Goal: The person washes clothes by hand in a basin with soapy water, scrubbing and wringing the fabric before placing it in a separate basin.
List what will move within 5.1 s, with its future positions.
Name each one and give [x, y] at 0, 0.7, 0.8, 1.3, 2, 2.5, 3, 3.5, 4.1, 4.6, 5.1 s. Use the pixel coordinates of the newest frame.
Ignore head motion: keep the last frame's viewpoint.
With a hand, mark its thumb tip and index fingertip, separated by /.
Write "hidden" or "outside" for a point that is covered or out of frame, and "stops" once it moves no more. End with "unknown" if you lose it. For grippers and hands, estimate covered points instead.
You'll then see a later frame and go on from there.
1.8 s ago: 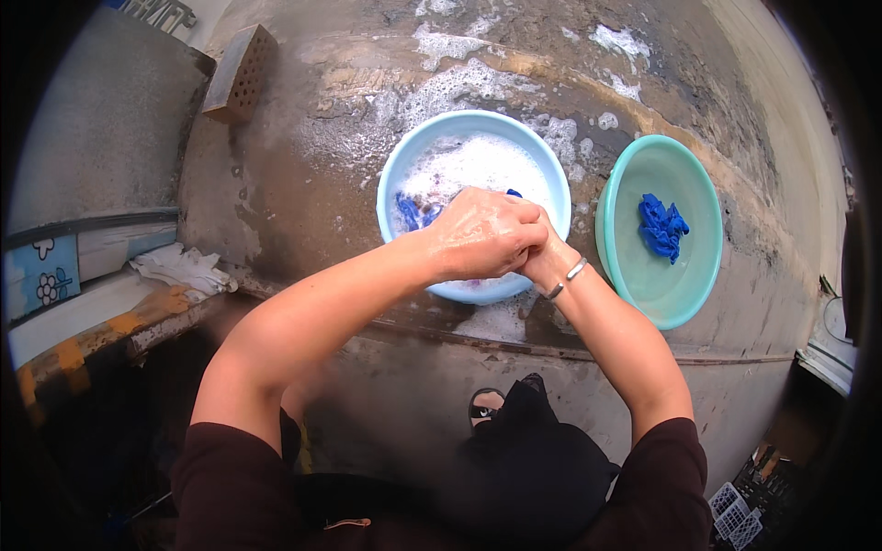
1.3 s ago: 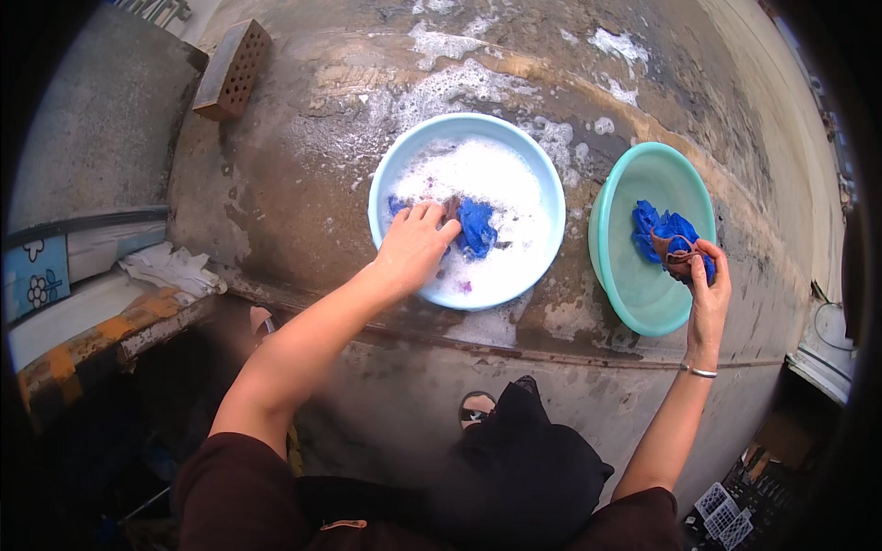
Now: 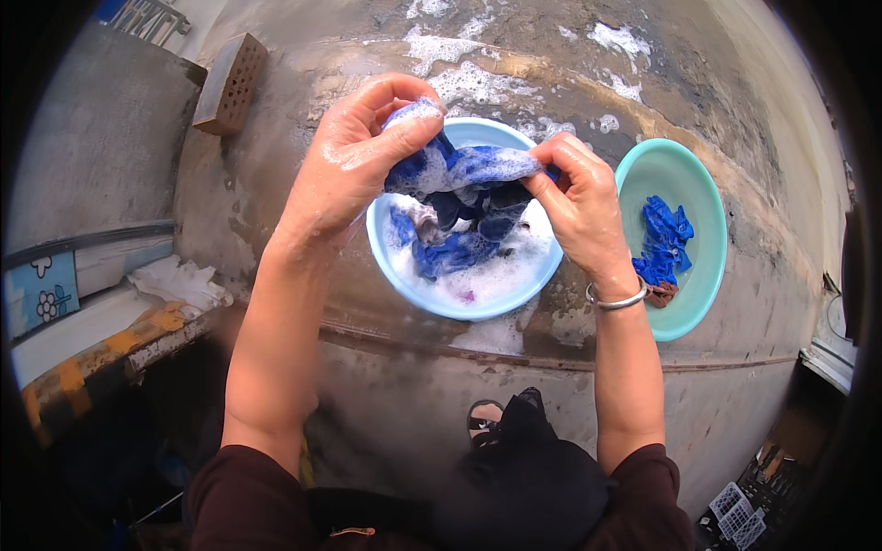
blue cloth: [455, 168] [477, 235] [479, 227] [490, 180] [422, 194] [476, 209] [492, 206] [428, 209] [432, 168] [415, 168] [392, 167]
left hand: [432, 116]/[438, 110] [455, 234]/[464, 208] [455, 240]/[461, 225] [475, 185]/[479, 188] [415, 153]/[430, 167] [478, 184]/[485, 184] [457, 156]/[457, 161] [451, 177]/[460, 182] [445, 203]/[453, 167] [446, 202]/[446, 184] [422, 125]/[442, 147]
right hand: [527, 177]/[529, 169] [493, 206]/[493, 207] [492, 213]/[485, 208] [492, 157]/[509, 170] [360, 209]/[376, 226] [508, 194]/[483, 190] [501, 153]/[506, 163] [480, 176]/[471, 185] [460, 192]/[474, 175] [467, 204]/[471, 191] [404, 182]/[427, 154]

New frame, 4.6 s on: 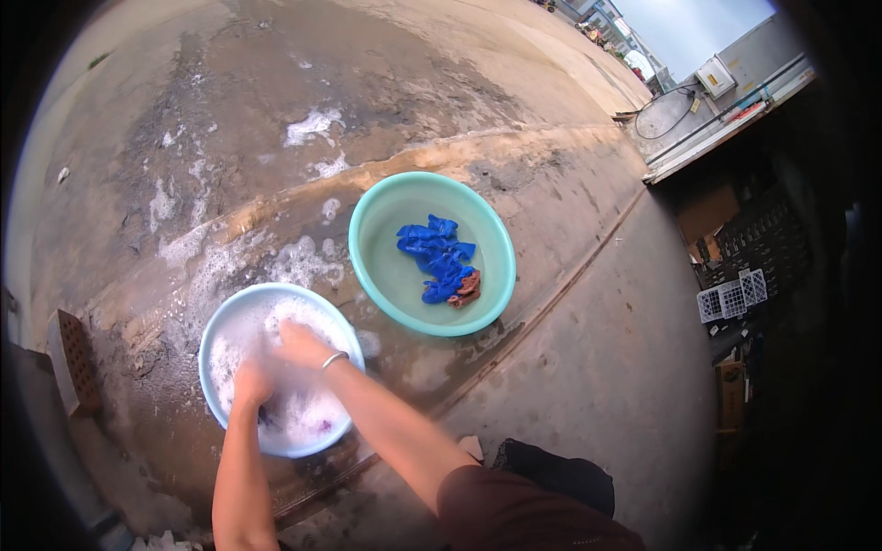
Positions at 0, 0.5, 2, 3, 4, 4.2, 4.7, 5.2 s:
blue cloth: [226, 366] [209, 391] hidden [239, 371] [253, 381] [242, 373] [231, 396] [265, 387]
left hand: [268, 365]/[259, 350] [206, 324]/[230, 330] [285, 384]/[282, 377] [219, 349]/[230, 341] [218, 331]/[256, 324] [219, 346]/[264, 342] [225, 342]/[234, 341] [250, 353]/[257, 353]
right hand: [282, 355]/[279, 343] [217, 382]/[216, 352] [293, 345]/[295, 347] [232, 347]/[242, 354] [278, 327]/[261, 309] [235, 349]/[247, 346] [235, 346]/[239, 351] [250, 322]/[257, 337]

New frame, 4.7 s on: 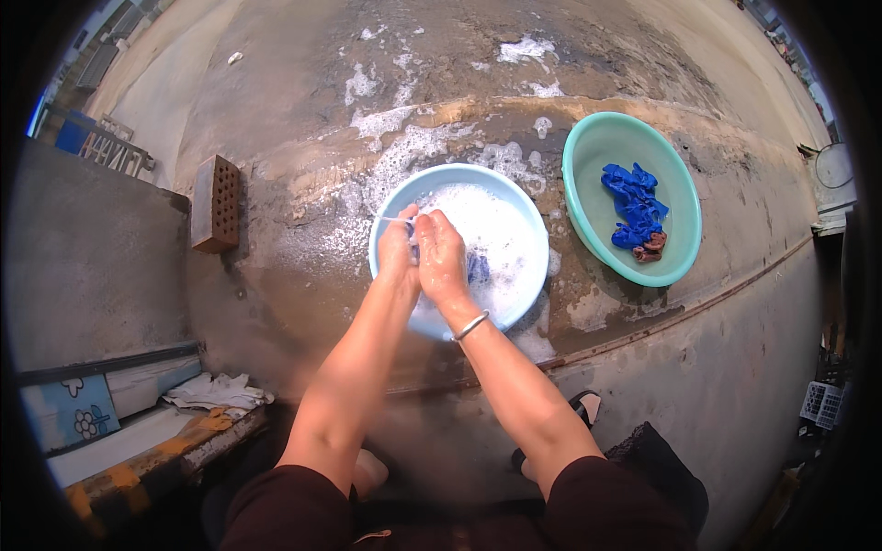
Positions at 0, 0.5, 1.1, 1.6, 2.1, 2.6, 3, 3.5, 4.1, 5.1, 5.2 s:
blue cloth: [415, 244] [447, 249] [393, 228] [449, 185] [494, 194] [622, 169] [658, 211] stops
blue cloth: hidden hidden hidden hidden [452, 282] [452, 282] [433, 221] [422, 197] [492, 205] [484, 228] [465, 230]
brown cloth: hidden hidden hidden hidden hidden hidden [394, 294] [394, 294] [427, 279] [427, 234] [409, 235]
left hand: [412, 208]/[421, 210] [432, 228]/[439, 230] [406, 183]/[440, 184] [420, 167]/[419, 154] [479, 205]/[474, 198] [479, 254]/[461, 233] [429, 213]/[446, 205] [418, 183]/[430, 170] [430, 263]/[435, 250] [440, 209]/[448, 203] [441, 207]/[448, 202]
right hand: [426, 211]/[426, 218] [448, 195]/[447, 213] [379, 280]/[353, 263] [494, 147]/[469, 163] [468, 171]/[439, 170] [659, 183]/[631, 161] [520, 195]/[521, 184] [467, 182]/[469, 171] [526, 159]/[518, 139] [481, 189]/[478, 188] [459, 209]/[462, 195]

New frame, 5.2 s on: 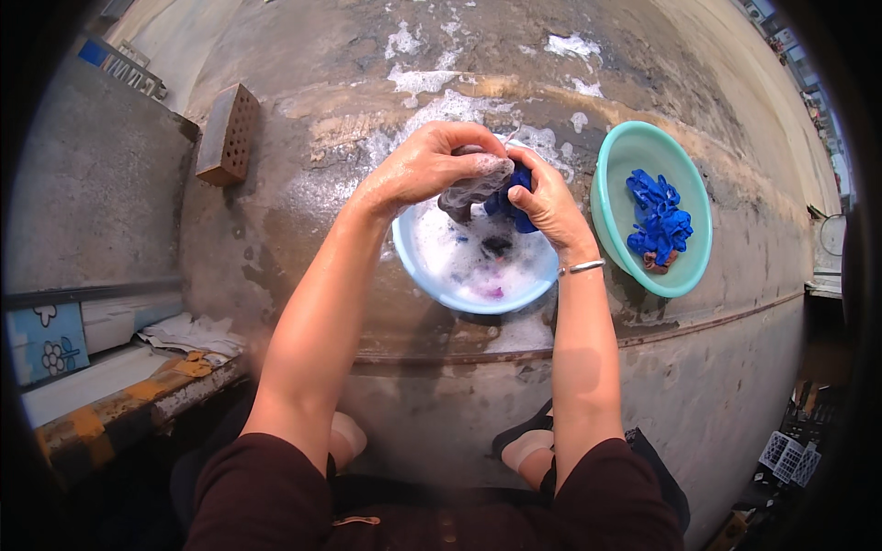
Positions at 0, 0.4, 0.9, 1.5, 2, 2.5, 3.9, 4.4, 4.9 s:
blue cloth: [515, 197] [529, 201] [484, 237] [485, 222] [468, 175] [464, 202] [474, 188] [440, 186] [477, 213]
brown cloth: [471, 186] [476, 194] [449, 205] [480, 203] hidden hidden [461, 204] [475, 220] [488, 235]
left hand: [492, 170]/[498, 166] [441, 228]/[438, 211] [475, 257]/[471, 206] [467, 194]/[465, 186] [440, 179]/[463, 184] [448, 183]/[460, 190] [437, 148]/[460, 169] [433, 170]/[452, 185] [457, 171]/[468, 187]
right hand: [506, 176]/[506, 164] [512, 152]/[542, 169] [493, 209]/[500, 205] [486, 182]/[490, 182] [444, 185]/[457, 187] [470, 188]/[463, 204] [433, 203]/[438, 197] [450, 185]/[446, 197] [516, 159]/[497, 180]

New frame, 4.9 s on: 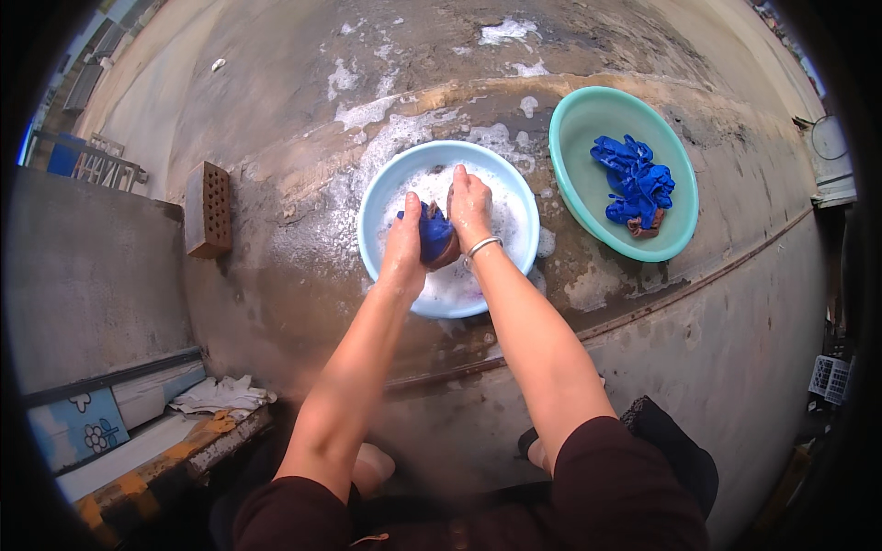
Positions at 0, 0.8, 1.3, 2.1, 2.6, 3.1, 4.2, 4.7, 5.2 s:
blue cloth: [433, 233] [403, 216] [381, 204] [403, 214] [428, 216] [454, 218] hidden [429, 212] [404, 212]
brown cloth: [445, 252] [406, 243] [378, 237] [427, 230] [426, 201] [426, 194] [390, 225] [433, 186] [409, 204]
left hand: [404, 198]/[423, 208] [438, 253]/[440, 232] [380, 199]/[390, 197] [402, 199]/[401, 207] [427, 252]/[428, 219] [402, 205]/[406, 207] [382, 206]/[402, 209] [422, 247]/[412, 197] [427, 261]/[432, 249]
right hand: [461, 168]/[452, 192] [447, 220]/[447, 220] [369, 222]/[368, 227] [454, 167]/[443, 194] [454, 230]/[450, 212] [447, 189]/[454, 183] [404, 211]/[407, 224] [450, 230]/[465, 206] [464, 230]/[464, 232]

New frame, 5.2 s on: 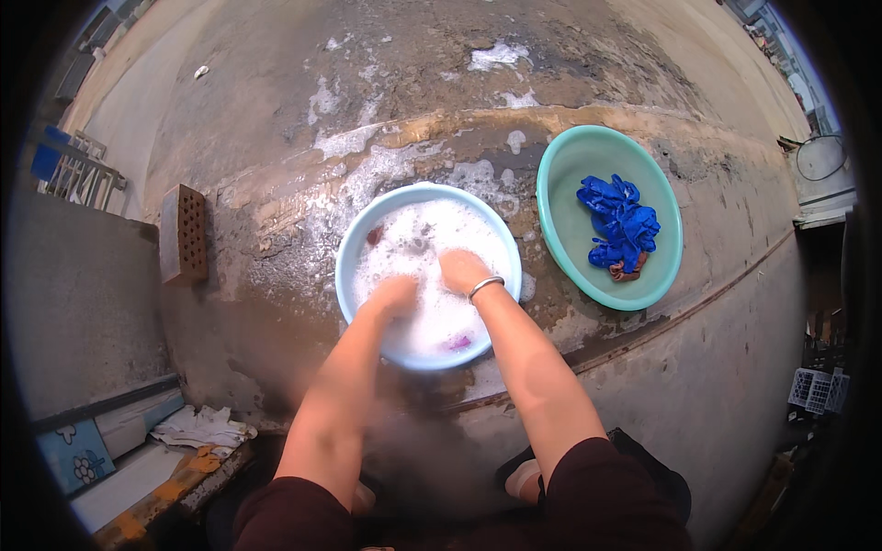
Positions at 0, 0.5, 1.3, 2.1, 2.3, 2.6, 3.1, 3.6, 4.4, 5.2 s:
blue cloth: [384, 263] [351, 272] [370, 293] [420, 285] [403, 268] [407, 278] [416, 298] [392, 294] [444, 223] [561, 232]
brown cloth: [388, 252] [356, 284] [395, 268] [433, 235] [380, 282] [374, 280] [416, 261] [426, 244] hidden hidden
left hand: [407, 302]/[411, 288] [362, 217]/[389, 217] [382, 249]/[395, 252] [390, 259]/[407, 258] [387, 262]/[397, 259] [383, 268]/[391, 268] [385, 257]/[421, 262] [380, 227]/[375, 241] [437, 231]/[429, 223] [417, 278]/[424, 258]
right hand: [444, 271]/[443, 272] [360, 293]/[371, 263] [397, 249]/[393, 261] [406, 234]/[411, 253] [380, 261]/[386, 271] [372, 270]/[380, 276] [399, 284]/[399, 267] [382, 248]/[369, 226] [438, 193]/[405, 188] [571, 191]/[581, 181]

